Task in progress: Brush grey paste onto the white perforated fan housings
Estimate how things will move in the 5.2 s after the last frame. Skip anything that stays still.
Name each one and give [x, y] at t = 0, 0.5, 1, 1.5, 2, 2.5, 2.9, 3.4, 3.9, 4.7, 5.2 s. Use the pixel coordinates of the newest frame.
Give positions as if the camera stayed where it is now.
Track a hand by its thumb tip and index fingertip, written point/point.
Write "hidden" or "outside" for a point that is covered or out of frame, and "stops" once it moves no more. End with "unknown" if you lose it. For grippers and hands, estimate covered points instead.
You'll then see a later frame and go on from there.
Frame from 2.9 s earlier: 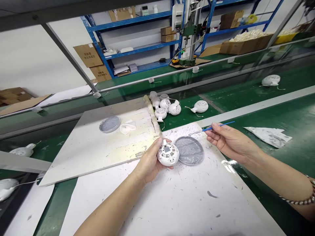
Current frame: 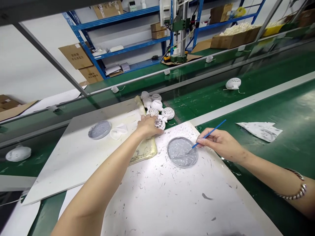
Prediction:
blue paintbrush: [208, 135] [202, 133] [204, 133] [188, 139] [199, 133] [206, 139] [220, 135] [204, 141] [201, 139] [220, 155] [238, 168]
white perforated fan housing: [159, 124] [141, 122] [126, 161] [125, 158] [131, 162] [152, 172] [128, 171] [138, 166] [139, 164] [155, 182] [161, 179]
left hand: [164, 131]/[158, 119] [156, 126]/[143, 110] [154, 152]/[144, 131] [154, 155]/[143, 135] [157, 158]/[148, 137] [176, 176]/[167, 148] [161, 160]/[150, 137] [162, 161]/[152, 139] [162, 162]/[152, 139] [162, 153]/[169, 154] [172, 166]/[171, 155]
right hand: [196, 140]/[200, 141] [200, 129]/[201, 132] [196, 135]/[198, 135] [180, 142]/[185, 142] [195, 130]/[197, 133] [199, 137]/[200, 139] [205, 140]/[208, 138] [192, 145]/[198, 144] [198, 132]/[202, 137] [199, 157]/[204, 159] [216, 170]/[221, 170]

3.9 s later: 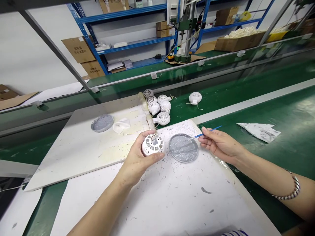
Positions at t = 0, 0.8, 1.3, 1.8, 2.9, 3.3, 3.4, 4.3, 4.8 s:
blue paintbrush: [202, 135] [223, 148] [239, 159] [245, 138] [211, 136] [208, 136] [211, 136] [211, 133] [211, 128]
white perforated fan housing: [153, 145] [166, 163] [169, 164] [87, 125] outside outside outside outside hidden
white perforated fan housing: [163, 119] [163, 119] [163, 119] [163, 119] [149, 109] [137, 127] [139, 131] [153, 146] [162, 158]
left hand: [166, 153]/[155, 133] [167, 145]/[172, 147] [175, 158]/[174, 148] [100, 124]/[94, 123] [148, 106]/[148, 103] [131, 122]/[135, 120] [138, 128]/[139, 122] [158, 151]/[153, 130] [163, 146]/[165, 146]
right hand: [201, 128]/[204, 134] [202, 150]/[208, 151] [218, 162]/[223, 161] [221, 140]/[223, 141] [207, 133]/[209, 137] [206, 131]/[207, 135] [206, 133]/[206, 134] [208, 129]/[211, 133] [209, 121]/[214, 127]

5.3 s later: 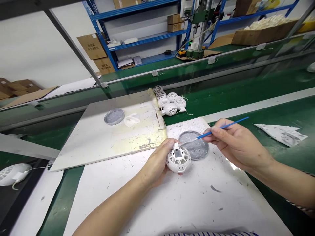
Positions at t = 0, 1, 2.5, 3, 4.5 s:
blue paintbrush: [214, 132] [271, 133] [222, 131] [228, 131] [221, 136]
white perforated fan housing: [179, 159] [93, 119] [20, 136] [20, 136] hidden
white perforated fan housing: [170, 109] [170, 109] [140, 119] [158, 134] [176, 158]
left hand: [175, 138]/[182, 145] [99, 119]/[92, 112] [133, 111]/[139, 111] [173, 147]/[157, 124] [172, 135]/[178, 144]
right hand: [210, 127]/[213, 132] [244, 132]/[247, 135] [218, 127]/[221, 134] [218, 130]/[219, 131] [213, 135]/[215, 136]

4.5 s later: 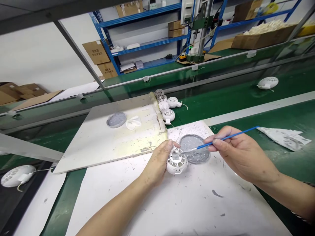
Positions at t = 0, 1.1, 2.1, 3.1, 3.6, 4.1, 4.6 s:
blue paintbrush: [220, 140] [225, 191] [225, 195] [257, 147] [236, 141] [223, 137] [224, 136]
white perforated fan housing: [177, 161] [189, 197] [183, 165] [56, 138] hidden hidden hidden
white perforated fan housing: [169, 115] [169, 115] [169, 115] [169, 115] [170, 115] [145, 111] [149, 127]
left hand: [172, 138]/[179, 148] [184, 153]/[206, 185] [197, 173]/[187, 150] [107, 119]/[102, 114] [176, 121]/[173, 112] [147, 113]/[141, 107] [147, 124]/[147, 121]
right hand: [213, 139]/[215, 140] [200, 184]/[193, 177] [216, 177]/[193, 169] [232, 145]/[223, 140] [222, 144]/[220, 147] [218, 134]/[218, 137] [218, 134]/[218, 135]

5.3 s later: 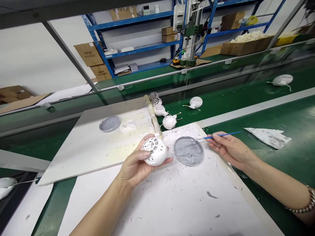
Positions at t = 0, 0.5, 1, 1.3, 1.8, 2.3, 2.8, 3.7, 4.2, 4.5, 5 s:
blue paintbrush: [218, 136] [217, 132] [208, 141] [214, 146] [245, 151] [247, 145] [223, 148] [216, 138] [219, 135] [209, 141] [218, 145]
white perforated fan housing: [155, 151] [162, 160] [165, 163] [166, 163] [161, 160] [59, 132] [30, 149] [30, 149] [30, 149] [30, 149] hidden
white perforated fan housing: [169, 122] [169, 122] [169, 122] [169, 122] [169, 122] [169, 122] [167, 122] [154, 139] [166, 160] [168, 163] [170, 164]
left hand: [152, 151]/[152, 136] [161, 146]/[164, 148] [164, 145]/[167, 147] [173, 157]/[168, 149] [171, 161]/[163, 151] [89, 127]/[82, 123] [170, 131]/[176, 123] [161, 145]/[154, 128] [164, 144]/[169, 146] [167, 147]/[172, 148] [174, 161]/[174, 150]
right hand: [212, 134]/[213, 136] [214, 128]/[217, 131] [196, 143]/[198, 144] [195, 148]/[197, 151] [228, 153]/[238, 151] [223, 147]/[222, 147] [210, 151]/[209, 152] [211, 137]/[211, 138] [212, 133]/[213, 136] [197, 143]/[199, 143] [199, 148]/[201, 151]

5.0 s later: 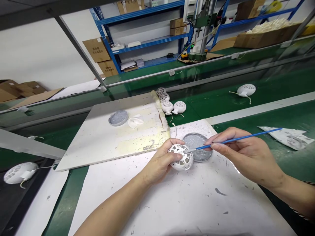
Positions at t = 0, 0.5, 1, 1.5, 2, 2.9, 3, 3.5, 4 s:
blue paintbrush: [233, 140] [267, 133] [259, 135] [238, 141] [229, 134] [231, 133] [231, 132] [226, 132] [253, 171]
white perforated fan housing: [181, 157] [113, 123] [54, 134] hidden hidden hidden hidden hidden hidden
white perforated fan housing: [167, 108] [167, 108] [167, 108] [164, 97] [144, 122] [170, 143] [174, 146] [180, 157] [182, 160]
left hand: [184, 156]/[183, 145] [117, 124]/[120, 121] [169, 107]/[164, 99] [169, 97]/[165, 92] [136, 114]/[143, 114] [179, 153]/[173, 132] [181, 153]/[175, 135] [176, 138]/[181, 145] [178, 142]/[184, 148]
right hand: [211, 143]/[213, 146] [245, 132]/[247, 133] [234, 138]/[235, 139] [222, 142]/[221, 146] [225, 131]/[225, 134] [223, 131]/[223, 134] [223, 129]/[224, 132] [220, 127]/[222, 133] [223, 167]/[215, 172]

